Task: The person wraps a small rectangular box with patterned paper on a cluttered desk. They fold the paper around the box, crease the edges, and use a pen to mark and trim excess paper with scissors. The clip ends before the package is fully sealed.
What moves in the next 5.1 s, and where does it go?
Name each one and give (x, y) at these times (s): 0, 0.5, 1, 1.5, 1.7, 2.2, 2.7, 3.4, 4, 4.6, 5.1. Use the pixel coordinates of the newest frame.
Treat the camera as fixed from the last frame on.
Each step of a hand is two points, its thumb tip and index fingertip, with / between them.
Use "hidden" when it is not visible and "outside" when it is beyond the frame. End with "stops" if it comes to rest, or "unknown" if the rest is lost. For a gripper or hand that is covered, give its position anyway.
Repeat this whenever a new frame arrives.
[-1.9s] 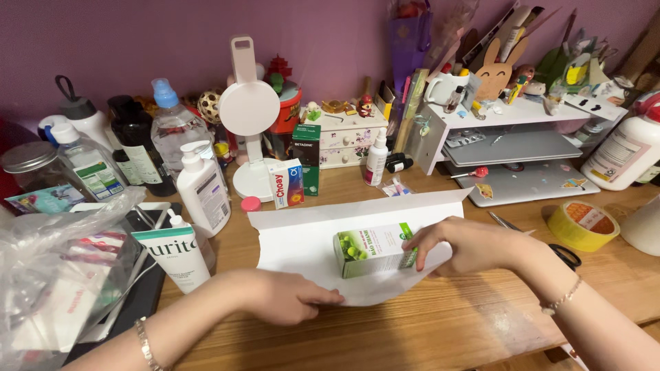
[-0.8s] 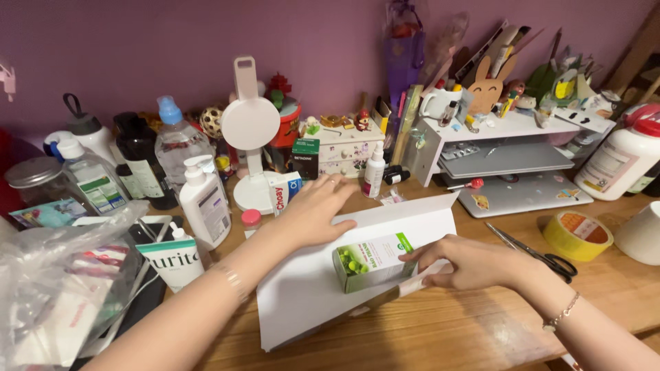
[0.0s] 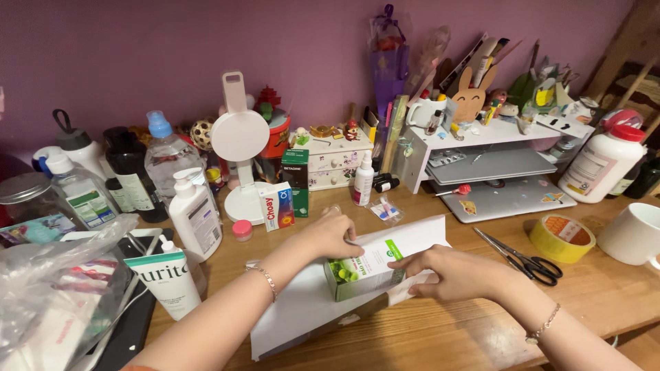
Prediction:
patterned wrapping paper sheet: (353, 283) (360, 282) (365, 274) (361, 265) (362, 262) (363, 263) (369, 263) (358, 262) (359, 260) (365, 263) (365, 262)
left hand: (360, 254)/(349, 236) (371, 273)/(362, 259) (365, 260)/(371, 255) (353, 263)/(349, 257) (343, 257)/(350, 248) (343, 257)/(341, 241) (339, 248)/(355, 227) (370, 289)/(367, 253) (360, 287)/(358, 251) (350, 283)/(363, 261) (356, 290)/(363, 265)
right hand: (416, 294)/(406, 281) (413, 294)/(406, 281) (399, 250)/(404, 243) (388, 247)/(392, 233) (388, 249)/(391, 231) (384, 252)/(391, 234) (383, 254)/(387, 243) (383, 254)/(387, 246) (382, 256)/(384, 252) (373, 254)/(379, 252) (372, 254)/(377, 254)

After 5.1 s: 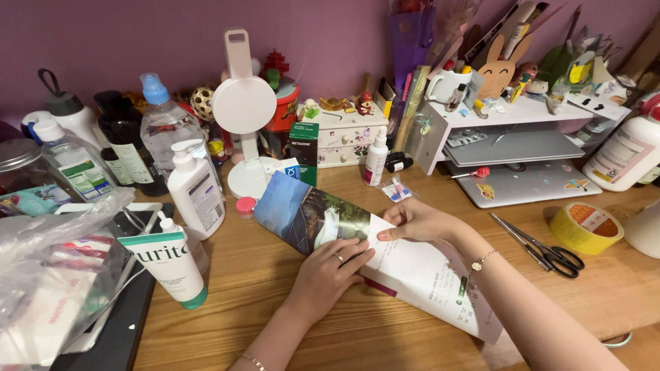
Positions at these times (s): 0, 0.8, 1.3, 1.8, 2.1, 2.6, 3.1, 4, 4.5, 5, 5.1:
left hand: (360, 278)/(370, 252) (362, 270)/(369, 253) (368, 263)/(370, 252) (374, 279)/(376, 256) (376, 266)/(379, 252) (384, 262)/(383, 241) (380, 261)/(382, 244) (379, 261)/(380, 243) (378, 261)/(382, 242) (377, 260)/(379, 240) (378, 260)/(375, 238)
right hand: (378, 240)/(384, 239) (385, 233)/(385, 239) (383, 232)/(382, 238) (385, 233)/(386, 239) (385, 228)/(387, 231) (389, 259)/(389, 253) (419, 267)/(424, 261) (389, 264)/(396, 258) (401, 264)/(411, 261) (408, 263)/(414, 259) (403, 262)/(406, 259)

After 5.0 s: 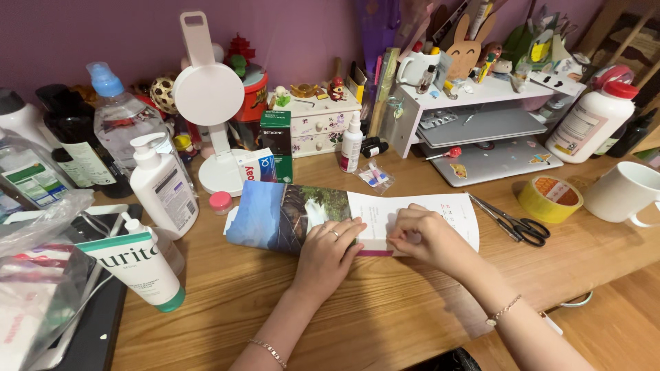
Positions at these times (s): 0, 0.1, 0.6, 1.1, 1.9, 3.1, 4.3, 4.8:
patterned wrapping paper sheet: (353, 222) (353, 222) (356, 222) (358, 223) (365, 223) stops
left hand: (361, 245)/(361, 224) (361, 245)/(357, 223) (355, 245)/(358, 223) (325, 240)/(322, 237) (249, 230)/(250, 227) (346, 246)/(346, 238) (307, 237)/(308, 235) (301, 242)/(304, 227)
right hand: (391, 245)/(397, 241) (386, 244)/(389, 241) (365, 242)/(363, 233) (366, 241)/(365, 235) stops

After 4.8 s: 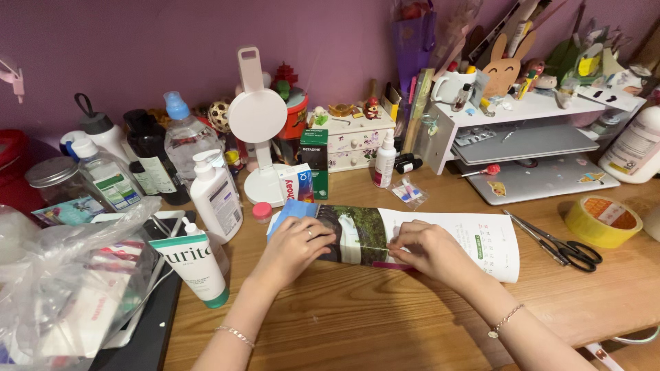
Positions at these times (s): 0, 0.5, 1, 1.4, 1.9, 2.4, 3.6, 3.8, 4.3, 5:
left hand: (328, 252)/(332, 239) (373, 265)/(378, 245) (376, 253)/(377, 243) (376, 254)/(378, 244) (375, 253)/(377, 245) (376, 253)/(378, 245) (366, 253)/(368, 246) (351, 252)/(350, 247) (335, 250)/(334, 243) (377, 255)/(377, 245)
right hand: (394, 255)/(394, 248) (393, 256)/(392, 249) (405, 256)/(403, 248) (393, 255)/(396, 251) (386, 256)/(390, 252) (397, 256)/(402, 252) (391, 254)/(396, 251) (390, 253)/(395, 250) (390, 252)/(395, 250) (413, 255)/(420, 251)

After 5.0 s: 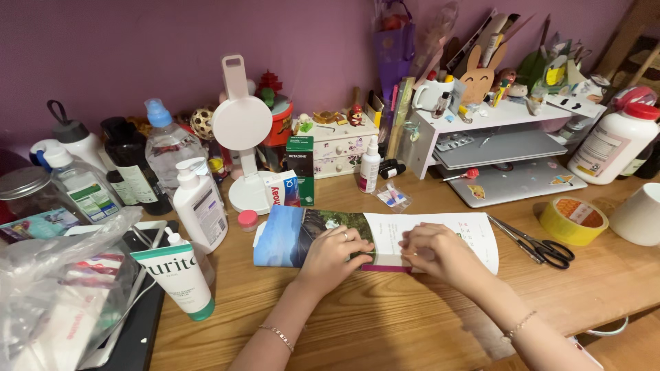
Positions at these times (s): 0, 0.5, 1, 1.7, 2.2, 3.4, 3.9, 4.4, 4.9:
patterned wrapping paper sheet: (374, 241) (376, 241) (376, 239) (373, 238) (371, 242) (377, 251) stops
left hand: (370, 259)/(369, 250) (372, 257)/(371, 249) (374, 244)/(371, 208) (369, 238)/(367, 216) (365, 234)/(365, 221) (377, 267)/(374, 260) (371, 259)/(372, 260) (371, 260)/(370, 262) (365, 262)/(366, 263)
right hand: (405, 258)/(411, 254) (389, 258)/(390, 252) (388, 248)/(386, 245) (399, 240)/(387, 198) (400, 235)/(402, 227) (416, 267)/(410, 257) (415, 264)/(414, 261) (416, 265)/(415, 261) (415, 276)/(417, 268)

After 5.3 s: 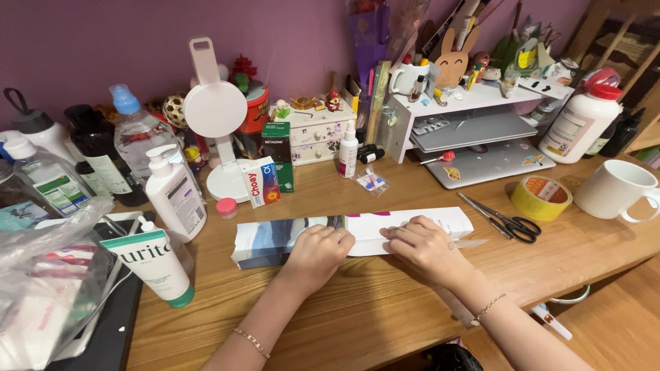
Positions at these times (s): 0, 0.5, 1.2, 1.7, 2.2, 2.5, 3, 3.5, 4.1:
left hand: (338, 247)/(342, 246) (337, 248)/(344, 244) (340, 247)/(343, 246) (341, 250)/(344, 248) (342, 248)/(344, 248) (341, 248)/(343, 247) (351, 244)/(345, 239) stops
right hand: (391, 252)/(393, 246) (393, 254)/(395, 245) (392, 254)/(390, 242) (392, 259)/(397, 243) (369, 249)/(375, 230) (374, 244)/(373, 224) (380, 243)/(372, 225) stops

